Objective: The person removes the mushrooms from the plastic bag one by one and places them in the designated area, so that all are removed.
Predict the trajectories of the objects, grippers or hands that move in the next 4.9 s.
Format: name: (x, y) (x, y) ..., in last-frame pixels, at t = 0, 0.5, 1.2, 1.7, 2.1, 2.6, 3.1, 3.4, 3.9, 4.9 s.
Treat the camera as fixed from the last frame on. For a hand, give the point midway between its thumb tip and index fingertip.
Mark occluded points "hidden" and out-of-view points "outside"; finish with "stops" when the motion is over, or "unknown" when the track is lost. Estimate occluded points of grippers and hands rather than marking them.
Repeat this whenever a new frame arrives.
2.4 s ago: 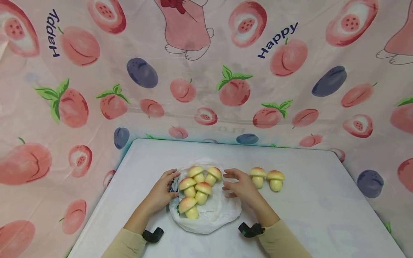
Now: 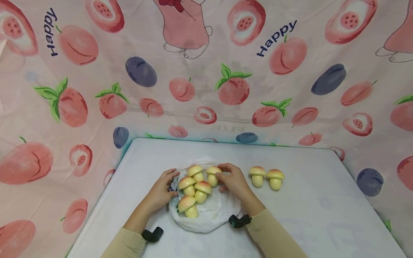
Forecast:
yellow toy mushroom with reddish cap: (213, 175) (217, 178) (222, 181) (226, 183) (231, 183) (239, 184) (246, 186) (250, 187) (257, 190) (273, 196)
right hand: (217, 170) (221, 172) (226, 175) (231, 177) (235, 178) (243, 179) (250, 180) (254, 181) (261, 184) (276, 189)

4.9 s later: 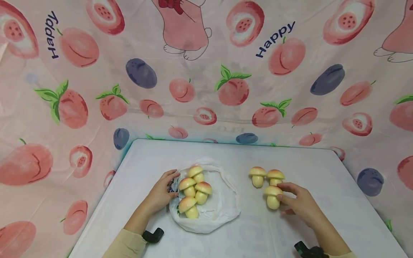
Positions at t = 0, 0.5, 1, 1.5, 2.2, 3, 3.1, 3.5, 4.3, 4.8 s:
yellow toy mushroom with reddish cap: (273, 196) (282, 197) (289, 194) (292, 191) (294, 186) (294, 182) stops
right hand: (276, 189) (286, 190) (293, 187) (296, 185) (298, 179) (298, 176) (298, 176) (298, 176) (307, 174) (307, 174)

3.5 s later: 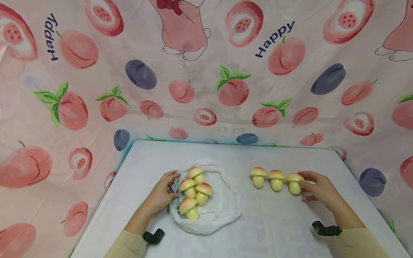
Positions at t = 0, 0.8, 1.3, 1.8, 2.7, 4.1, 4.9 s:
right hand: (299, 176) (308, 174) (308, 175) (302, 176) (302, 176) (301, 171) (278, 175)

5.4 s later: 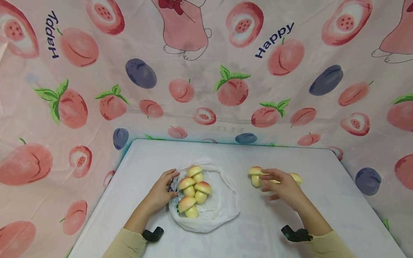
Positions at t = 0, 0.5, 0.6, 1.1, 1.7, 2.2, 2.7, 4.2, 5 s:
yellow toy mushroom with reddish cap: (202, 191) (202, 191) (202, 191) (202, 191) (202, 191) (202, 191) (201, 191) (203, 192) (210, 192)
right hand: (262, 176) (249, 176) (246, 177) (233, 180) (221, 184) (214, 185) (209, 187) (205, 185) (213, 185)

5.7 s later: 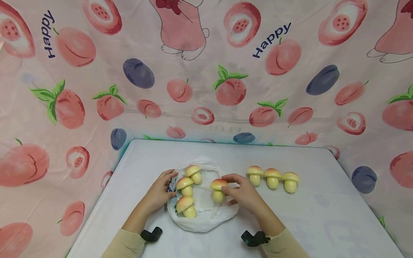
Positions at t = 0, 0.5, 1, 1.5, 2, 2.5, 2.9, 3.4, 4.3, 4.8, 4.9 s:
yellow toy mushroom with reddish cap: (219, 190) (225, 189) (234, 190) (246, 192) (257, 195) (263, 195) (264, 195) stops
right hand: (222, 183) (228, 182) (237, 182) (250, 185) (259, 188) (265, 188) (267, 188) (268, 186) (270, 185) (274, 184) (274, 184)

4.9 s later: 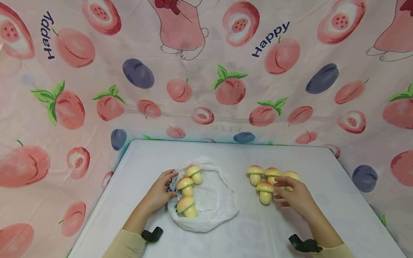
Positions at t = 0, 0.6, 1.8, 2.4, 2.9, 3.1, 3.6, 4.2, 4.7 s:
right hand: (274, 183) (267, 182) (237, 185) (222, 188) (208, 191) (205, 192) (196, 195) (191, 199) (188, 201)

